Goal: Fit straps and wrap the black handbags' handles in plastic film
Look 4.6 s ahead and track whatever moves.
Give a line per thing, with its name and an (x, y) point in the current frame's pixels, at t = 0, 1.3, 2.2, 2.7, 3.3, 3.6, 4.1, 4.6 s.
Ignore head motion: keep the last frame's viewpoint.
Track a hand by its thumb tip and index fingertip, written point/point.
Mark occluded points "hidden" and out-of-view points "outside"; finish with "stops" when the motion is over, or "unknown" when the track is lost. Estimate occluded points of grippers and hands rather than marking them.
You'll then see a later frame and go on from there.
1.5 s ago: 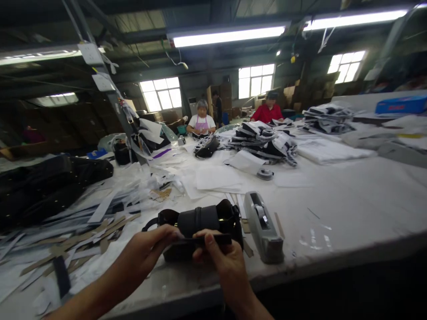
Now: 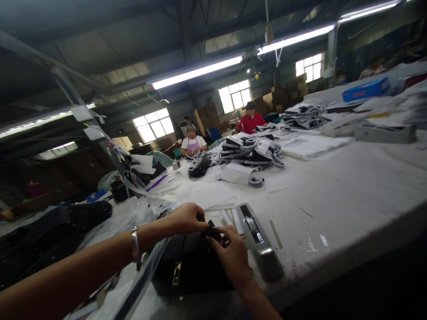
black handbag with gold clasp: (190, 265) (195, 270) (195, 271) (193, 275) stops
black strap with clear plastic sleeve: (157, 255) (156, 276) (183, 248) (197, 243) (199, 241) (201, 237) (200, 233) (205, 232)
left hand: (207, 226)/(203, 228) (211, 249)/(217, 236) (207, 251)/(210, 240) (210, 253)/(213, 241) (210, 249)/(213, 239) (214, 240)/(211, 241) (216, 240)/(206, 230) (220, 243)/(208, 245)
right hand: (210, 237)/(213, 229) (216, 243)/(214, 237) (251, 274)/(246, 276) (221, 253)/(220, 246) (222, 247)/(220, 246) stops

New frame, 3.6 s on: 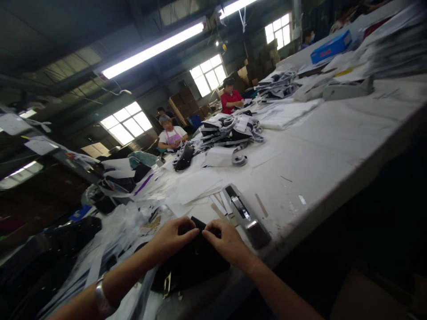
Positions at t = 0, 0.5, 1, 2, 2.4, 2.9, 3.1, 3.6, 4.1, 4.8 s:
black handbag with gold clasp: (189, 265) (191, 261) (192, 260) (191, 265) (192, 265) (191, 262) (189, 260) (186, 262) (184, 266) (166, 273)
black strap with clear plastic sleeve: (185, 230) (184, 226) (189, 225) (190, 228) (192, 227) (195, 228) (194, 228) (189, 231) (185, 235) (132, 291)
left hand: (198, 230)/(196, 231) (201, 229)/(192, 222) (204, 232)/(194, 235) (198, 236)/(193, 237) (200, 237)/(197, 236) (199, 239)/(200, 236) (198, 239)/(199, 235) (196, 244)/(198, 236) (195, 244)/(198, 236) (169, 250)/(170, 258)
right hand: (205, 231)/(205, 234) (206, 231)/(206, 234) (207, 234)/(207, 234) (206, 237)/(205, 238) (206, 238)/(207, 236) (206, 240)/(207, 238) (206, 239)/(207, 238) (202, 243)/(204, 240) (202, 244)/(204, 238) (167, 268)/(170, 275)

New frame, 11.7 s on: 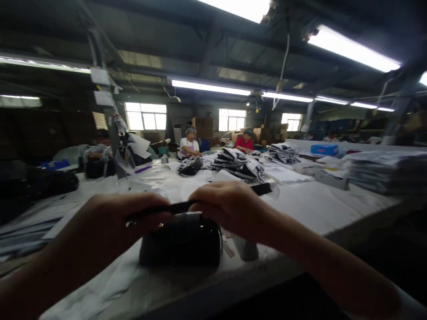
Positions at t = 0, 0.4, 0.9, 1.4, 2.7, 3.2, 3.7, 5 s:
black handbag with gold clasp: (181, 242) (181, 242) (181, 242) (160, 240) (162, 246) (167, 247) (172, 247) (191, 249)
black strap with clear plastic sleeve: (183, 207) (284, 232) (240, 220) (181, 214) (164, 218) (170, 202) (177, 186) (206, 194)
right hand: (191, 209)/(189, 207) (257, 156)/(251, 170) (193, 214)/(196, 222) (176, 212)/(178, 220) (153, 206)/(157, 216) unknown

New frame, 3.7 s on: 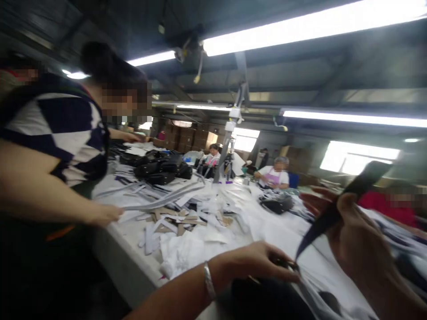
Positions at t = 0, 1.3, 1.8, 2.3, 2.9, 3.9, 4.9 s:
black handbag with gold clasp: (267, 302) outside outside outside outside outside outside
black strap with clear plastic sleeve: (310, 238) (355, 278) (350, 281) (375, 293) (349, 283) (364, 302) (322, 275)
left hand: (301, 280)/(296, 267) (308, 274)/(304, 267) (311, 280)/(309, 270) (308, 282)/(308, 274) (307, 276)/(310, 268) (301, 282)/(311, 273) (293, 275)/(298, 263)
right hand: (356, 188)/(326, 188) (350, 269)/(325, 263) (331, 277)/(314, 266) (341, 281)/(319, 273) (335, 279)/(317, 269) (308, 285)/(300, 280) (305, 271)/(297, 265)

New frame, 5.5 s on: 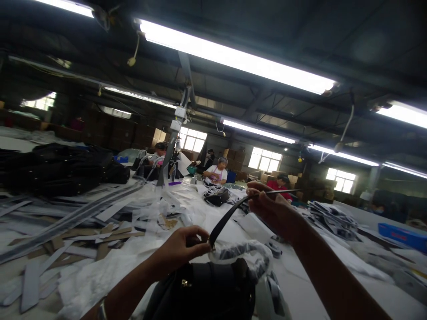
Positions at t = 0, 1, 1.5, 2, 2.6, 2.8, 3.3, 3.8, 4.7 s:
black handbag with gold clasp: (204, 292) (205, 297) (197, 297) (195, 301) (203, 296) (201, 296) (196, 298) (198, 301) outside
black strap with clear plastic sleeve: (222, 222) (210, 254) (208, 240) (198, 235) (205, 220) (207, 212) (195, 241) (188, 227) (242, 272)
left hand: (212, 249)/(212, 241) (205, 259)/(205, 246) (181, 235)/(182, 232) (155, 236)/(154, 228) (190, 256)/(169, 223) (193, 251)/(173, 225) (155, 235)/(151, 227) (133, 215)/(129, 207) (176, 280)/(181, 263)
right hand: (258, 193)/(251, 185) (205, 243)/(215, 259) (204, 251)/(204, 241) (202, 243)/(202, 240) (205, 231)/(205, 224) (204, 216)/(208, 216) (200, 254)/(199, 243) (201, 252)/(193, 232) (221, 212)/(223, 225)

